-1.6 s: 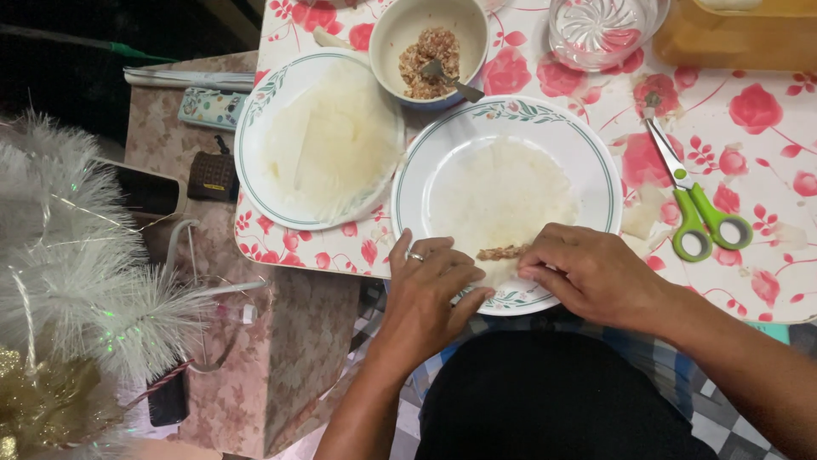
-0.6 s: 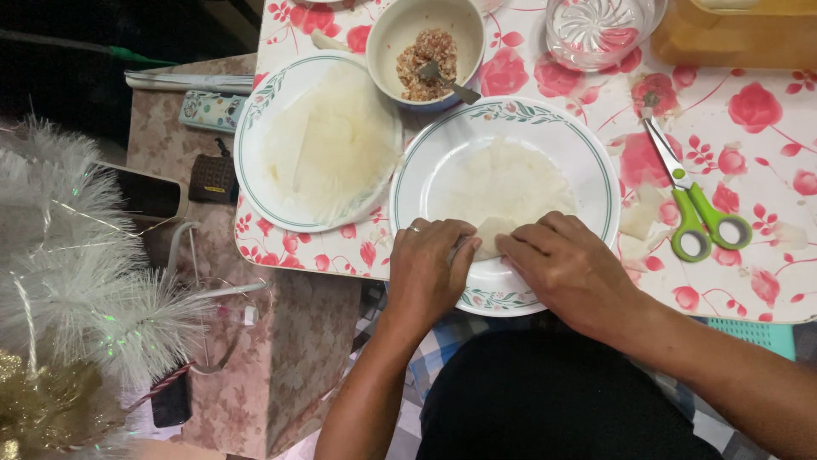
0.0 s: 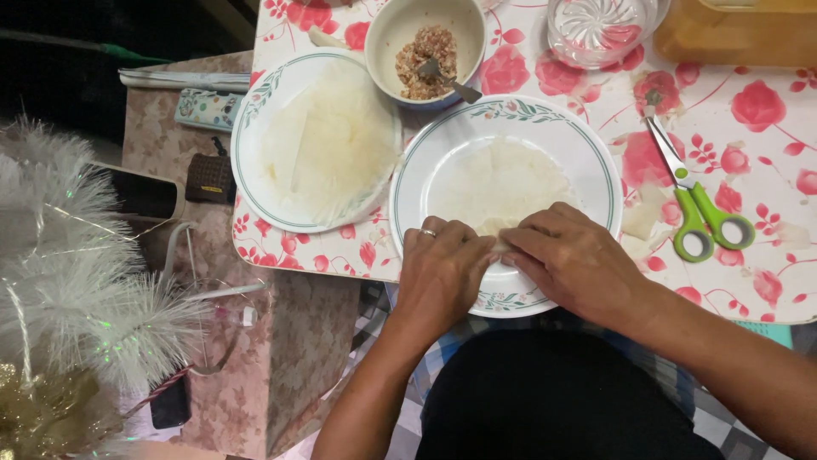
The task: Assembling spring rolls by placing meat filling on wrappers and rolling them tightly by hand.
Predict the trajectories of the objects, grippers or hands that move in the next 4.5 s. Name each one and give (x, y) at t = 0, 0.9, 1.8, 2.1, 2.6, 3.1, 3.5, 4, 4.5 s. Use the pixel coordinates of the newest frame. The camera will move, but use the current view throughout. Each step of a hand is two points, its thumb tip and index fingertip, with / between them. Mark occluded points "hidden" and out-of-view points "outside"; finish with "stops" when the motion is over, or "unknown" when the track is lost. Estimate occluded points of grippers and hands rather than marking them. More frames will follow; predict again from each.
left hand: (496, 250)/(495, 243) (492, 253)/(494, 246) (481, 255)/(487, 247) (485, 260)/(487, 240) (506, 255)/(507, 246) stops
right hand: (507, 252)/(503, 240) (531, 250)/(525, 243) (513, 254)/(510, 248) (514, 261)/(510, 241) (551, 245)/(551, 242) (569, 212)/(565, 188) (546, 201)/(543, 166) (552, 227)/(545, 162) (545, 250)/(535, 188)

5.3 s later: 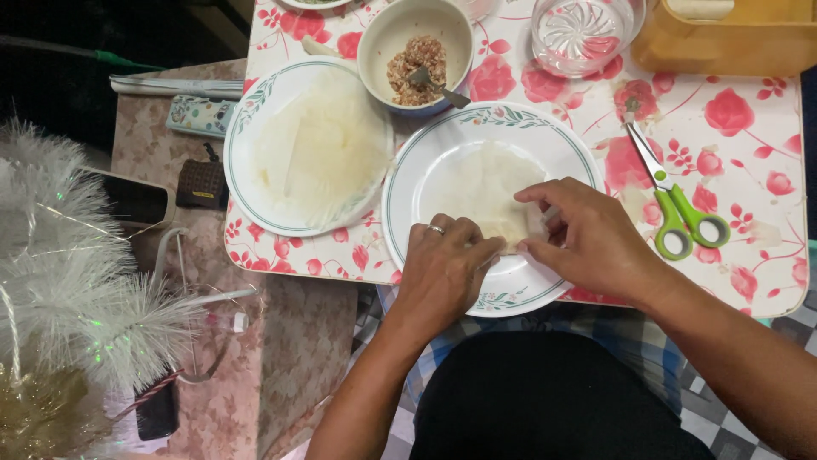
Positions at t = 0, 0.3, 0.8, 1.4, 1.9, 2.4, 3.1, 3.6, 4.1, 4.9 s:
left hand: (493, 254)/(503, 248) (494, 254)/(504, 245) (494, 252)/(502, 245) (490, 256)/(494, 247) (491, 253)/(491, 206) (488, 253)/(489, 235) stops
right hand: (529, 246)/(520, 198) (524, 243)/(511, 207) (511, 254)/(495, 216) (506, 260)/(492, 233) (508, 268)/(488, 243) (514, 260)/(501, 258) (493, 232)/(479, 219) (502, 225)/(479, 201) (501, 239)/(491, 225) (499, 245)/(490, 229)

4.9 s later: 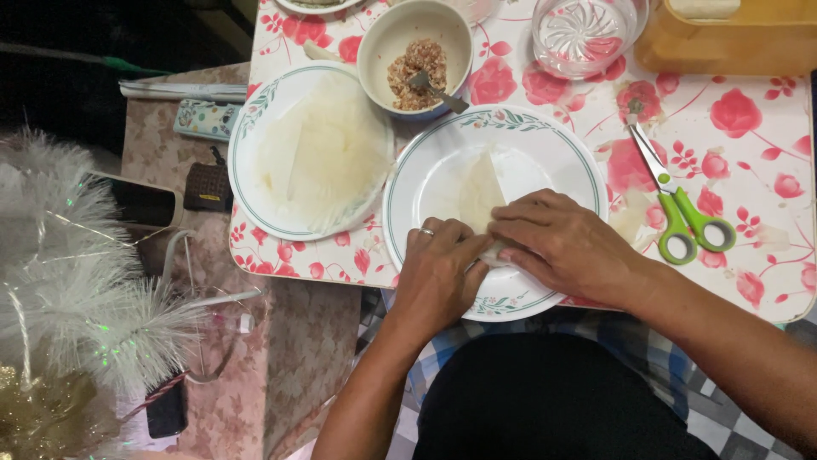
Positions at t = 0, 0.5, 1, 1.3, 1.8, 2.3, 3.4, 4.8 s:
left hand: (486, 261)/(493, 239) (486, 261)/(492, 241) (486, 261)/(493, 239) (486, 260)/(493, 240) (486, 260)/(491, 244) (487, 259)/(491, 243) (469, 266)/(472, 226) (450, 257)/(455, 253)
right hand: (498, 249)/(490, 233) (499, 222)/(479, 204) (507, 218)/(489, 204) (495, 239)/(482, 227) (505, 256)/(502, 255) (500, 256)/(495, 255) (497, 257)/(490, 252) (498, 260)/(481, 255)

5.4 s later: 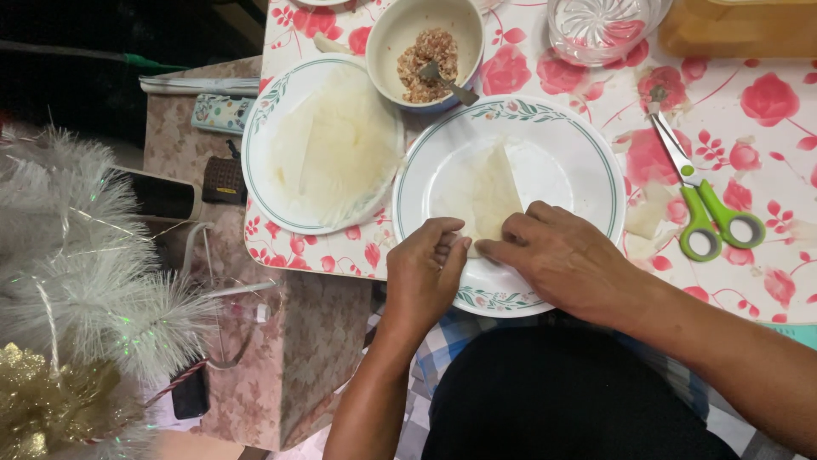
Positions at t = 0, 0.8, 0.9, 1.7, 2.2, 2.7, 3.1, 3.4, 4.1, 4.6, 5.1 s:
left hand: (466, 238)/(461, 224) (479, 237)/(474, 219) (481, 238)/(476, 220) (502, 260)/(510, 255) (500, 258)/(508, 244) (507, 269)/(511, 249) (506, 266)/(508, 249) (498, 258)/(503, 237) (507, 261)/(506, 239) stops
right hand: (508, 254)/(490, 253) (507, 260)/(499, 260) (509, 262)/(501, 262) (505, 237)/(506, 226) (491, 192)/(475, 179) (492, 187)/(491, 176) (495, 186)/(489, 176) (496, 185)/(490, 175) (496, 181)/(482, 166) (487, 205)/(482, 198) (488, 193)/(483, 185)

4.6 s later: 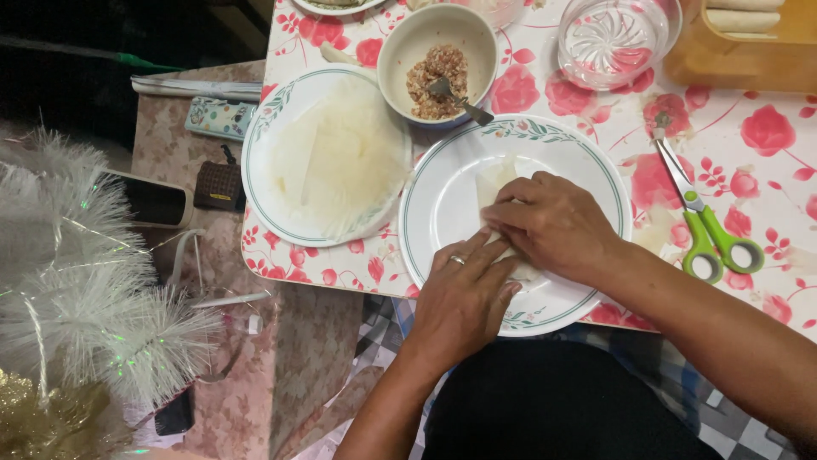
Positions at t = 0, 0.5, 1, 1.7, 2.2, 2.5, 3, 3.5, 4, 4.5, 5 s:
spring roll wrapper with meat filling: (498, 207) (498, 216) (505, 217) stops
right hand: (499, 223)/(494, 216) (499, 211)/(495, 203) (521, 213)/(514, 200) (587, 190)/(585, 167) (617, 192)/(615, 162) (615, 190)/(613, 162) (587, 207)/(587, 178) (620, 199)/(615, 168) (614, 111)/(610, 58) (595, 90)/(613, 80) (590, 113)/(568, 96)

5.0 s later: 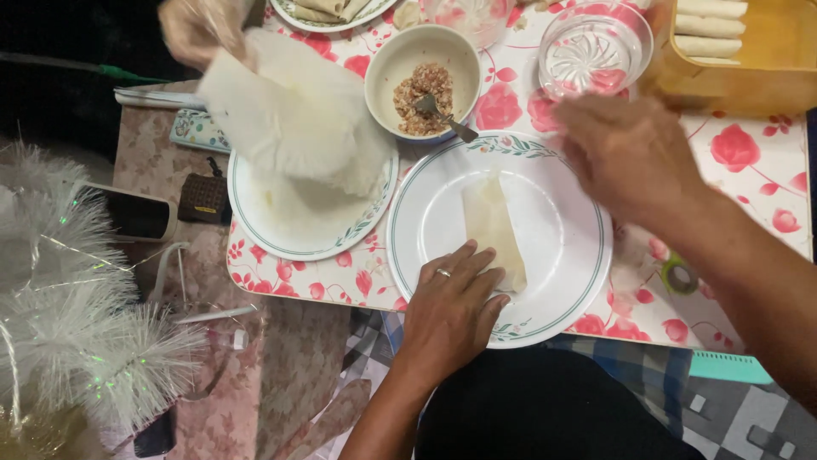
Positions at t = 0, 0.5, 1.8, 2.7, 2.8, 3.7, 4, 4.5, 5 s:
right hand: (569, 130)/(548, 114) (482, 264)/(456, 203) (517, 279)/(497, 204) (497, 279)/(472, 212) (500, 278)/(472, 209) (528, 309)/(515, 229) (535, 298)/(522, 227) (550, 111)/(586, 77) (577, 113)/(599, 101)

